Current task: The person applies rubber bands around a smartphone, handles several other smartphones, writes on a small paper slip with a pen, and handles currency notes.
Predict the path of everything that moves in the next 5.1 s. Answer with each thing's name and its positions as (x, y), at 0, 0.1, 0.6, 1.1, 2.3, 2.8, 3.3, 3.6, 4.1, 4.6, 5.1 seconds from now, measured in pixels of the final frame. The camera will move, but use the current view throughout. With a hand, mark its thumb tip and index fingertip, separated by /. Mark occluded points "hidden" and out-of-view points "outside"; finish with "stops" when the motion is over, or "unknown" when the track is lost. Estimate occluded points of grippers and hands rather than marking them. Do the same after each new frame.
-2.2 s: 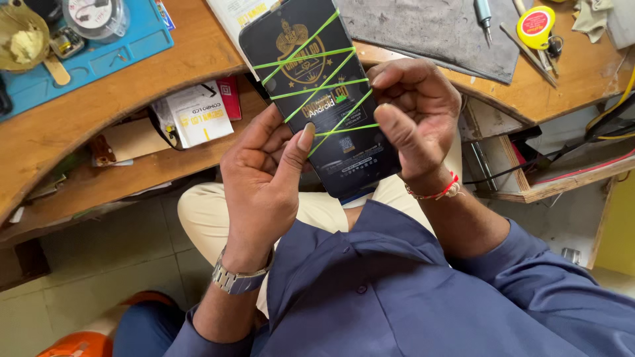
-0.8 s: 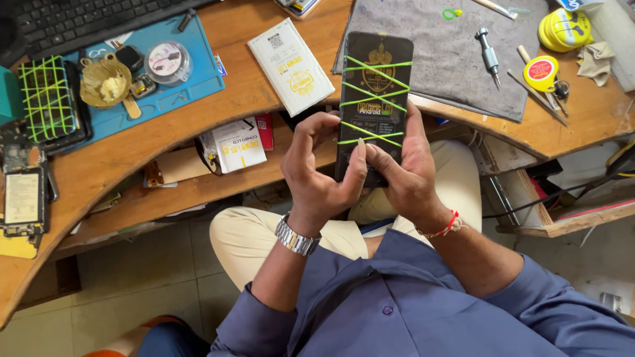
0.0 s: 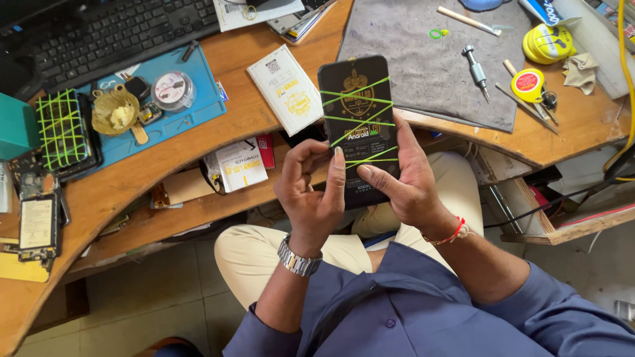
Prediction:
black smartphone with printed screen film: (361, 129) (362, 128) (336, 127) (329, 128) (307, 150) (310, 161) (307, 192) (318, 194) (384, 118) stops
yellow rubber band: (444, 32) (444, 32) (444, 32) (444, 32) (444, 32) (444, 32) (444, 32) (437, 36) (390, 83) (400, 91) (428, 62)
left hand: (338, 156)/(325, 146) (338, 156)/(322, 148) (320, 169)/(300, 154) (315, 173)/(304, 157) (308, 176)/(277, 141) (316, 170)/(315, 150) (289, 187)/(286, 172) (306, 183)/(303, 170) (384, 87)/(379, 86) (385, 101)/(379, 97) (385, 125)/(377, 116)
right hand: (362, 169)/(374, 107) (361, 170)/(370, 110) (361, 155)/(374, 124) (355, 161)/(369, 131) (356, 170)/(362, 122) (358, 166)/(370, 148) (424, 113)/(419, 120) (441, 33)/(444, 26) (390, 79)/(388, 80) (403, 80)/(401, 86) (421, 62)/(418, 62)

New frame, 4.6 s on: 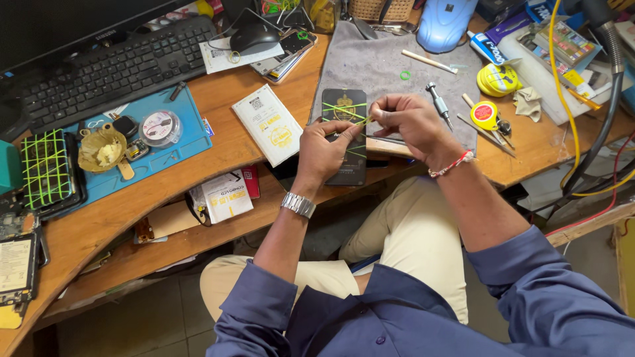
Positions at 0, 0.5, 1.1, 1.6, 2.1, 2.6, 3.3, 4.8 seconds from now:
black smartphone with printed screen film: (344, 137) (344, 137) (304, 177) (311, 197) (313, 228) (327, 234) (338, 229) (315, 188)
yellow rubber band: (367, 120) (393, 94) hidden hidden hidden hidden hidden hidden
green rubber band: (405, 75) (405, 75) (408, 158) (410, 222) (359, 159) (357, 180) (359, 184) (367, 162)
left hand: (358, 129)/(353, 126) (360, 150)/(352, 143) (304, 140)/(314, 141) (330, 153)/(327, 149) (354, 173)/(349, 140) (362, 190)/(354, 172) (349, 184)/(332, 181) (354, 169)/(326, 137)
right hand: (373, 110)/(372, 115) (389, 94)/(387, 93) (413, 266)/(394, 266) (438, 229)/(439, 243) (377, 211)/(387, 167) (372, 220)/(365, 183) (378, 208)/(386, 203) (398, 201)/(398, 195)

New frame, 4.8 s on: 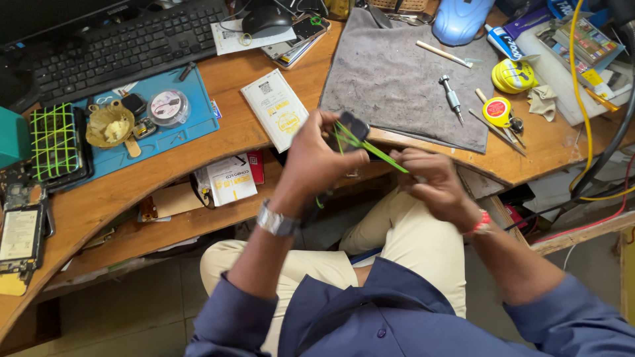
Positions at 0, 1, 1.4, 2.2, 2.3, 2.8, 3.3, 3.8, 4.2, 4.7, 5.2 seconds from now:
black smartphone with printed screen film: (335, 159) (356, 140) (352, 147) (344, 153) (344, 153) (346, 142) (338, 146) (339, 147) (342, 146) (336, 154) (327, 145)
green rubber band: (377, 152) (401, 106) (394, 124) (383, 140) (383, 141) (357, 128) (351, 135) (350, 135) (354, 134) (350, 134) (314, 112)
left hand: (365, 157)/(338, 124) (393, 143)/(386, 88) (382, 159)/(390, 111) (373, 169)/(385, 115) (374, 170)/(383, 118) (380, 159)/(349, 106) (366, 156)/(329, 118) (369, 154)/(329, 116) (375, 155)/(332, 115) (371, 152)/(328, 114) (353, 110)/(286, 93)
right hand: (407, 190)/(408, 185) (386, 119)/(385, 112) (379, 141)/(377, 129) (371, 149)/(367, 137) (370, 150)/(367, 138) (370, 145)/(361, 130) (374, 150)/(401, 124) (369, 150)/(393, 127) (376, 154)/(387, 134) (375, 145)/(380, 143) (334, 192)/(336, 167)

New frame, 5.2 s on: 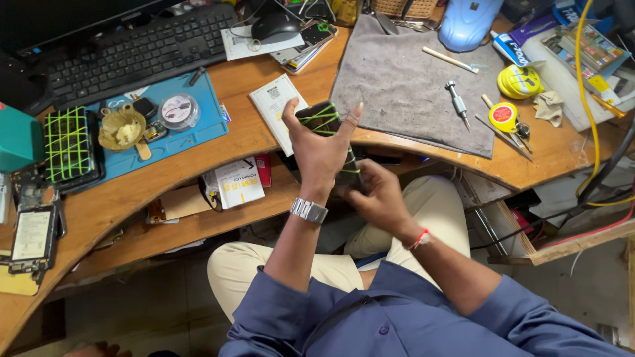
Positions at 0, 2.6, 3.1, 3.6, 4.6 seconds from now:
black smartphone with printed screen film: (332, 149) hidden (232, 260) (257, 268) (239, 275)
bunch of green and yellow rubber bands: hidden hidden outside (367, 61) (366, 77)
right hand: (339, 195)/(341, 171) outside outside (379, 70)/(375, 65) (318, 26)/(316, 24)

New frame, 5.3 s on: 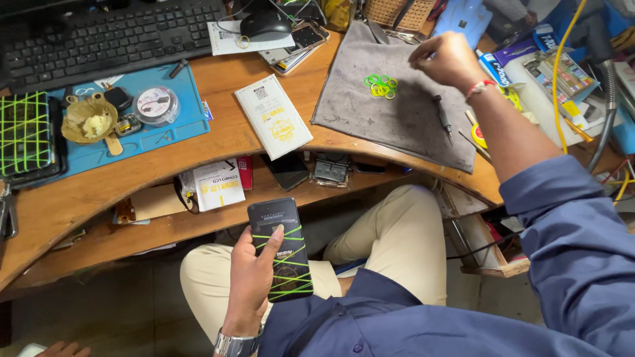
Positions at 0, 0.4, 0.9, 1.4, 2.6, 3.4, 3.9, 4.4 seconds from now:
black smartphone with printed screen film: (281, 250) (274, 251) (284, 191) (316, 191) (325, 219) (328, 179) (342, 131) (340, 159)
green rubber band: hidden (385, 79) (398, 156) (419, 287) (339, 191) (364, 178) (399, 105) (385, 135)
left hand: (279, 230)/(280, 222) (273, 232)/(272, 223) (280, 168)/(277, 165) (315, 164)/(307, 159) (329, 183)/(326, 180) (354, 187)/(328, 140) (369, 118)/(337, 95) (363, 170)/(379, 105)
right hand: (415, 63)/(413, 59) (390, 77)/(387, 73) (379, 276)/(367, 276) (443, 298)/(432, 290) (352, 216)/(361, 209) (391, 226)/(399, 215) (434, 100)/(460, 59) (369, 146)/(365, 115)

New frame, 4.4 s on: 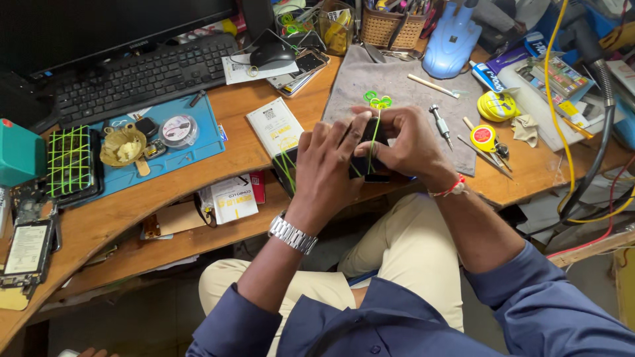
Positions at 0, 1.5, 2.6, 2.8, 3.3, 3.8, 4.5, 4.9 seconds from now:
black smartphone with printed screen film: (335, 164) (322, 183) (332, 185) (331, 186) (331, 182) (364, 201) (371, 212) (375, 200)
green rubber band: (375, 139) (337, 175) (345, 173) (344, 173) (338, 165) (351, 165) (353, 175) (357, 162)
left hand: (358, 172)/(365, 111) (343, 202)/(324, 144) (360, 196)/(324, 148) (359, 198)/(326, 148) (360, 190)/(303, 145) (324, 177)/(323, 158) (320, 189)/(324, 173) (333, 194)/(327, 163)
right hand: (361, 150)/(357, 123) (355, 200)/(366, 200) (364, 185)/(363, 177) (366, 185)/(362, 175) (355, 190)/(342, 168) (369, 190)/(368, 142) (374, 196)/(367, 150) (379, 187)/(372, 139)

